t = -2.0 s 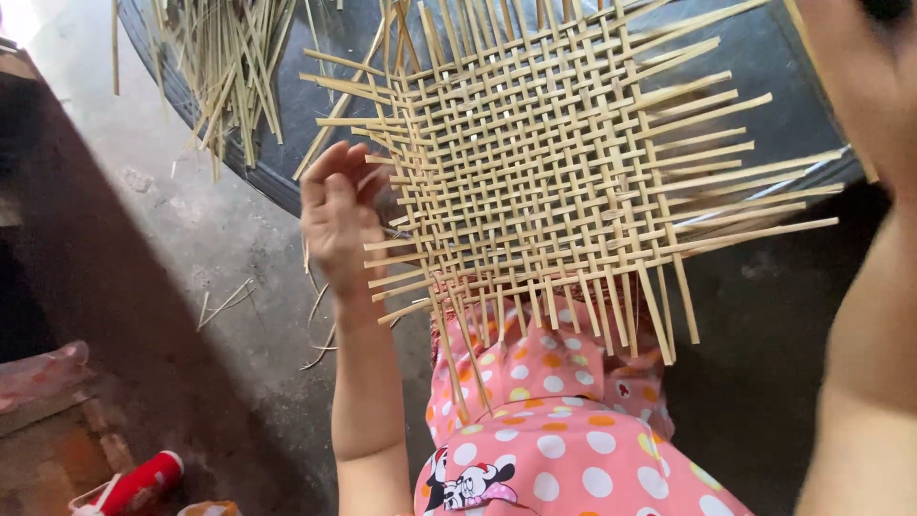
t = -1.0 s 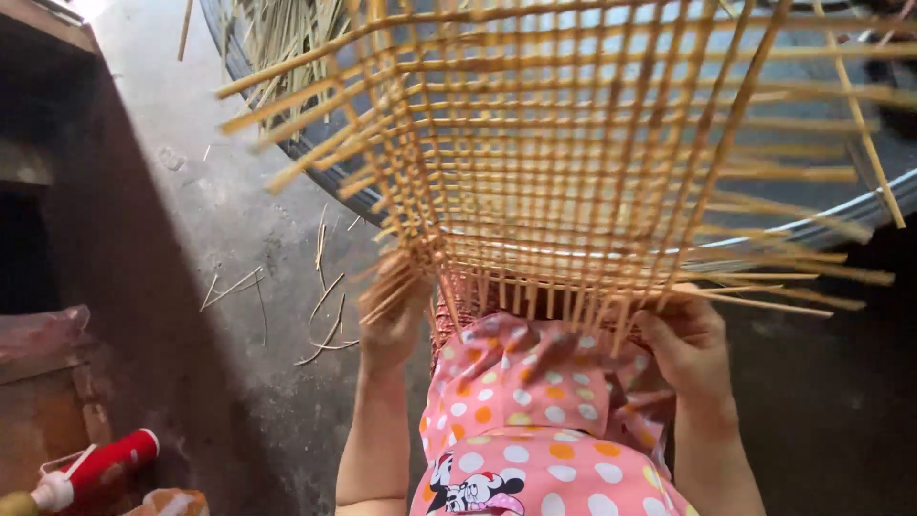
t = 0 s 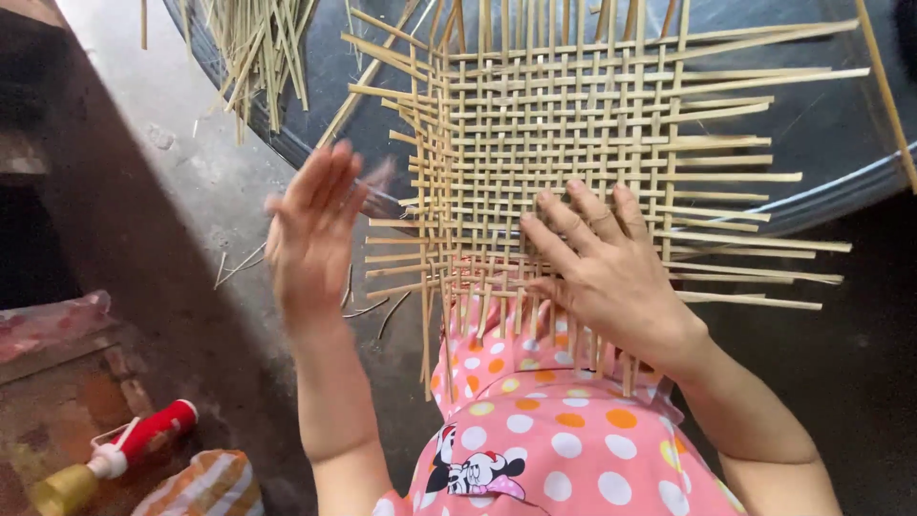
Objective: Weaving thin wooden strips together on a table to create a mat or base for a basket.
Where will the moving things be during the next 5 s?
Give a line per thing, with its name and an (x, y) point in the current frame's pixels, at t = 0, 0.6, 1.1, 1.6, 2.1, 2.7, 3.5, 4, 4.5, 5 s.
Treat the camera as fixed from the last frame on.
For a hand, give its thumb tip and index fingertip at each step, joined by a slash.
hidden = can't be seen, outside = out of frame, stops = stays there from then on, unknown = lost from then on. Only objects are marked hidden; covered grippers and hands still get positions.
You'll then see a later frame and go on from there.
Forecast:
left hand: (278, 209)/(331, 156) (398, 113)/(443, 41) (364, 12)/(403, 2) (472, 11)/outside (434, 4)/outside (444, 8)/outside (362, 65)/(396, 58) (359, 116)/(388, 95) (379, 145)/(397, 119) (428, 127)/(421, 92)

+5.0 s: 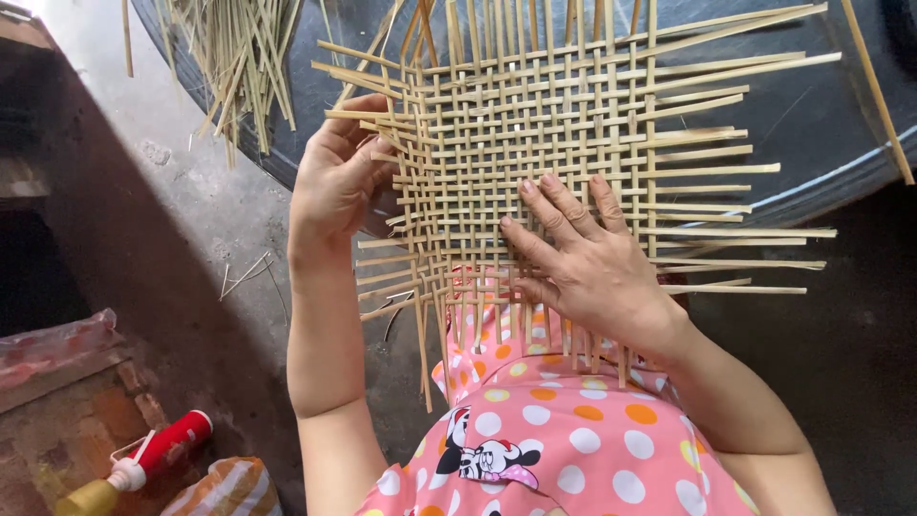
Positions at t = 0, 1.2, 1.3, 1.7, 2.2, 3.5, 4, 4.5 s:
woven bamboo mat: (530, 169) (529, 167) (531, 168) (529, 169) (531, 165) (513, 172) (522, 183) (528, 193)
left hand: (391, 138)/(383, 103) (394, 142)/(390, 113) (394, 144)/(392, 114) (394, 140)/(389, 107) (388, 136)/(384, 107) (350, 320)/(373, 252) (415, 300)/(397, 248) (424, 293)/(410, 258)
right hand: (505, 281)/(505, 222) (506, 280)/(505, 224) (508, 280)/(505, 225) (509, 280)/(505, 225) (508, 277)/(505, 224) (670, 347)/(659, 336) (632, 307)/(629, 292) (635, 310)/(631, 295)

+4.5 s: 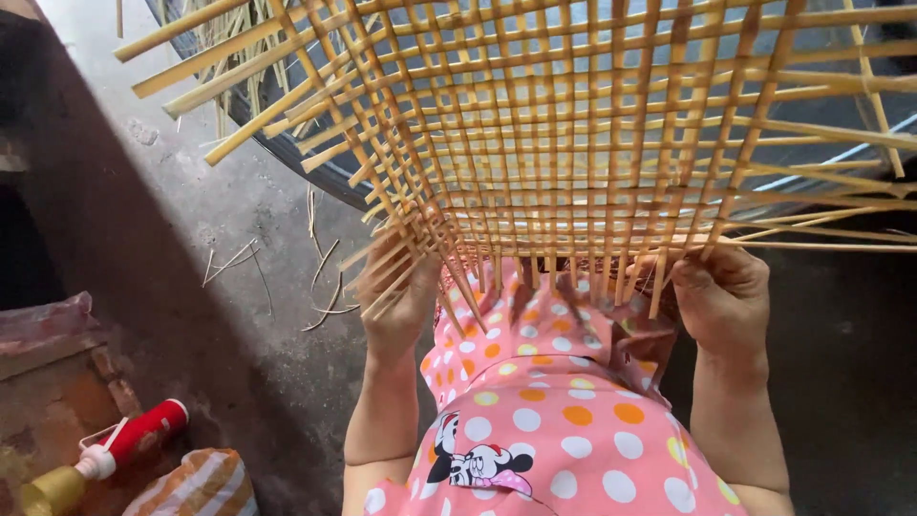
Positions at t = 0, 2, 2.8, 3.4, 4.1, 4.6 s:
woven bamboo mat: (552, 136) (552, 117) (556, 122) (525, 187) (541, 132) (530, 134)
thin bamboo strip: hidden hidden (123, 120) outside outside outside
left hand: (436, 263)/(417, 224) outside (206, 247)/(197, 237) outside outside outside
right hand: (682, 267)/(677, 249) (566, 282)/(554, 224) (569, 283)/(557, 225) (593, 250)/(565, 182) outside outside

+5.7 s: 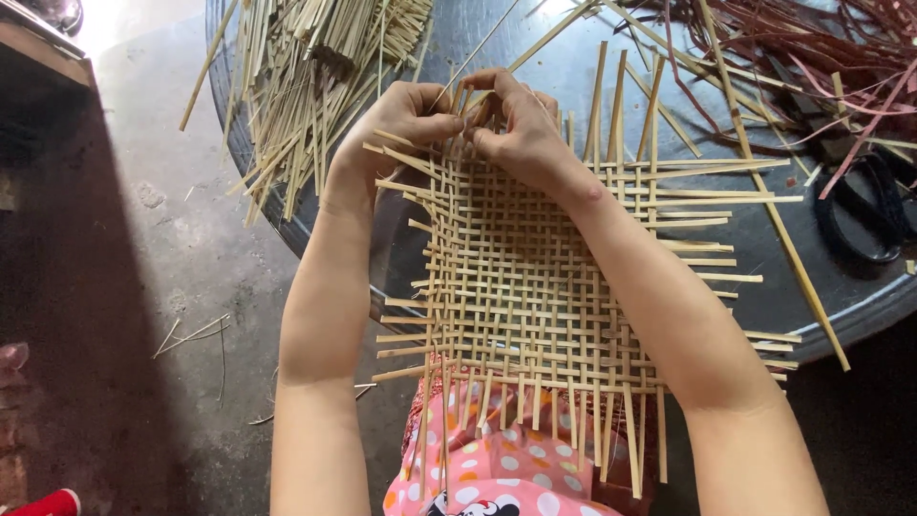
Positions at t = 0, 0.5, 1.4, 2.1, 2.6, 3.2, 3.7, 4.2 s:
thin bamboo strip: (473, 54) (472, 58) (461, 61) (464, 71) stops
right hand: (474, 130)/(462, 87) (463, 143)/(455, 88) (479, 122)/(474, 69) (509, 174)/(508, 176) (499, 166)/(493, 176) (496, 170)/(490, 174) (506, 152)/(496, 156) (503, 149)/(501, 164)

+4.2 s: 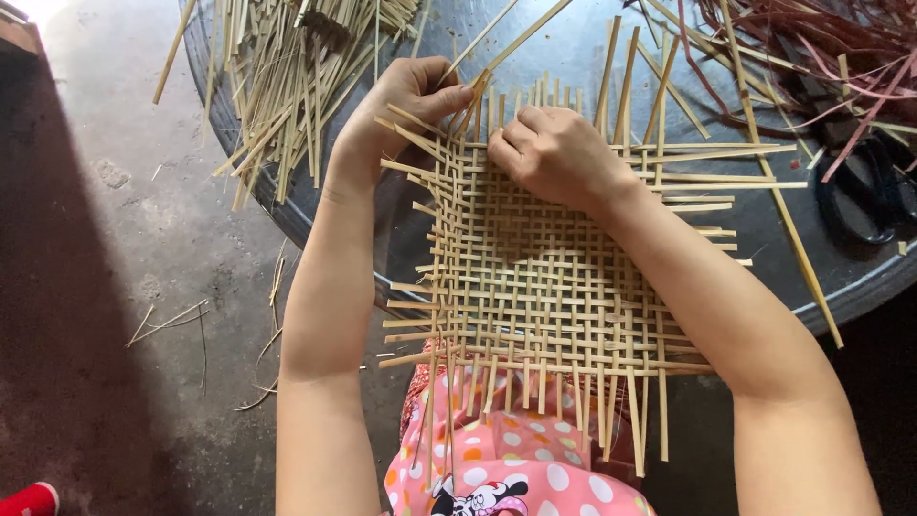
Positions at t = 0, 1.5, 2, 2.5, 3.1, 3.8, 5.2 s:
thin bamboo strip: (474, 43) (458, 62) (459, 60) (457, 63) (448, 73) (454, 64) (470, 53)
right hand: (512, 128)/(509, 144) (497, 176)/(498, 188) (506, 211)/(509, 197) (499, 197)/(507, 197) (496, 191)/(506, 197) (491, 184)/(473, 183) (487, 184)/(466, 188)

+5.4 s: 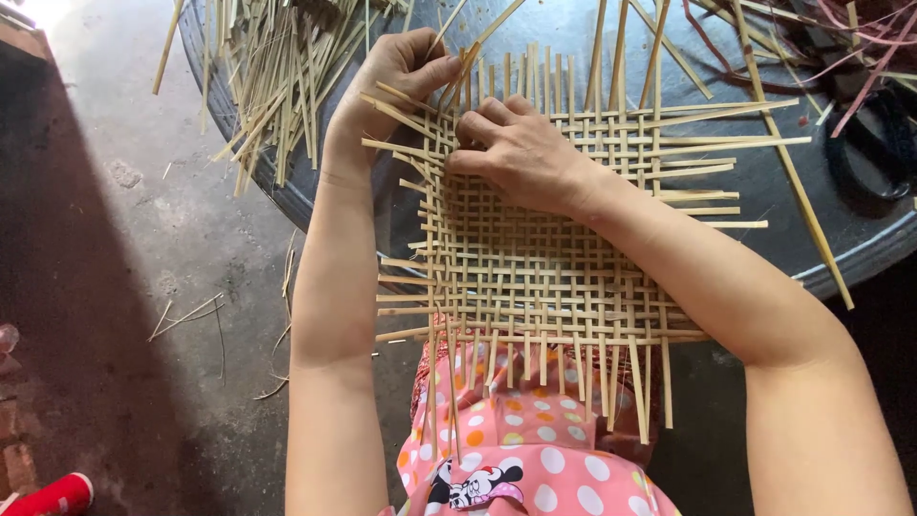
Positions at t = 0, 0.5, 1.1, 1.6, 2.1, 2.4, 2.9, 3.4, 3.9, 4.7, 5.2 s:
thin bamboo strip: (449, 23) (449, 21) (449, 20) (447, 26) outside outside outside (469, 29) (462, 35) (462, 34) (471, 30)
left hand: (463, 59)/(435, 77) (463, 58)/(432, 76) (463, 55)/(435, 77) (463, 56)/(440, 78) (453, 44)/(445, 75) outside/(405, 15) (384, 0)/(391, 37) (439, 91)/(408, 113) (441, 92)/(419, 112) stops
right hand: (479, 159)/(452, 163) (488, 145)/(466, 141) (478, 161)/(453, 162) (471, 224)/(462, 221) (467, 194)/(464, 195) (466, 181)/(455, 186) (486, 118)/(472, 112) (471, 138)/(449, 111) (467, 145)/(446, 109) (461, 190)/(418, 196) (451, 191)/(429, 205)

